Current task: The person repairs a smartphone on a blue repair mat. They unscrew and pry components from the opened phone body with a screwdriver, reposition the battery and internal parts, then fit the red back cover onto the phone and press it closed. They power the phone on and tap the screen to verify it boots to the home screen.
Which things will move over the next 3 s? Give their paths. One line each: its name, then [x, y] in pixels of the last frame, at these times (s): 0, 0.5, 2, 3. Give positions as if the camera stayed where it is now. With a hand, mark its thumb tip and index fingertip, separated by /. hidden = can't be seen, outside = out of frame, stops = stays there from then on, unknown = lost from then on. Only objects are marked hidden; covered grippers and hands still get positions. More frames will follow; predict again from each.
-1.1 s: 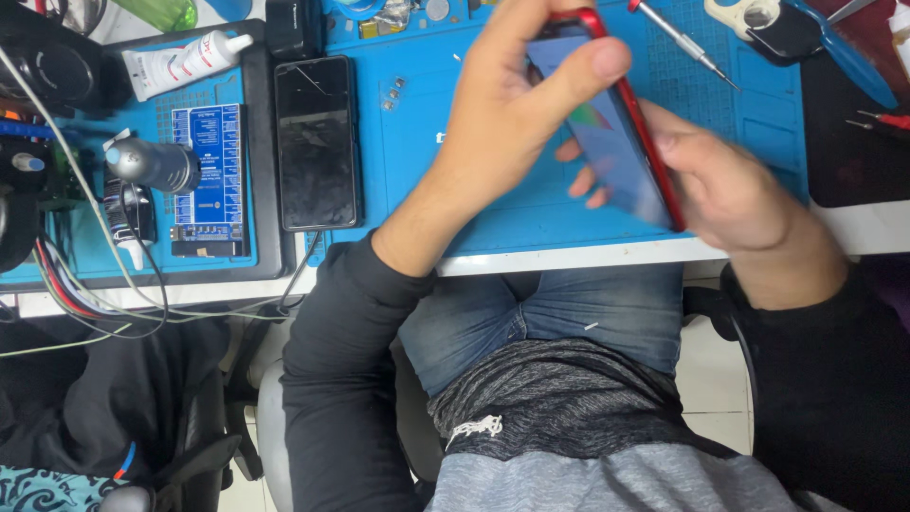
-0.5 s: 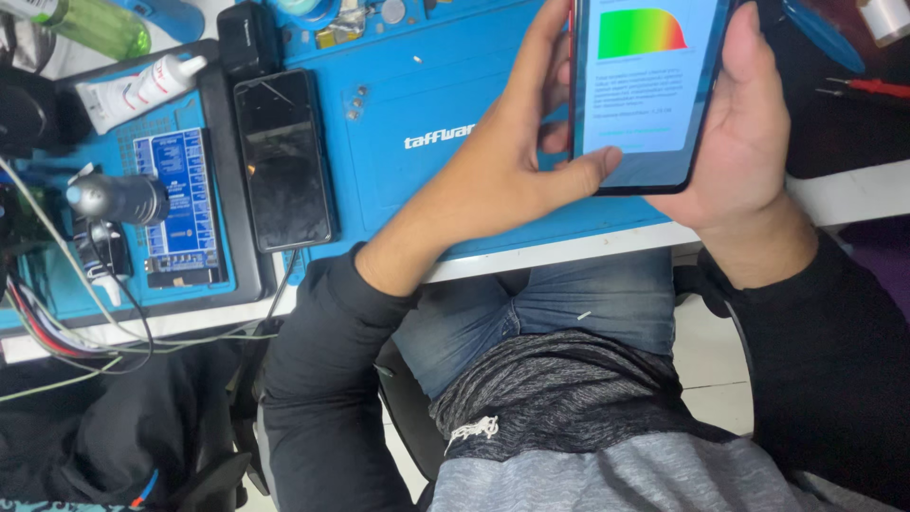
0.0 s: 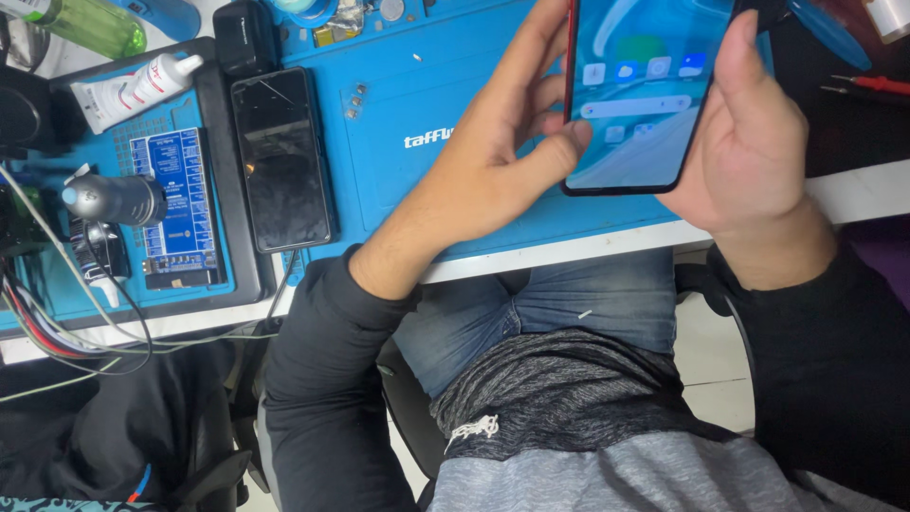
red smartphone: [643, 74] [632, 81] [608, 90] [608, 87]
left hand: [579, 139]/outside [555, 105]/outside [541, 54]/[563, 40] [552, 116]/[534, 28]
right hand: [749, 33]/[646, 30] [687, 81]/[666, 5] [648, 101]/[635, 29] [641, 129]/[632, 6]

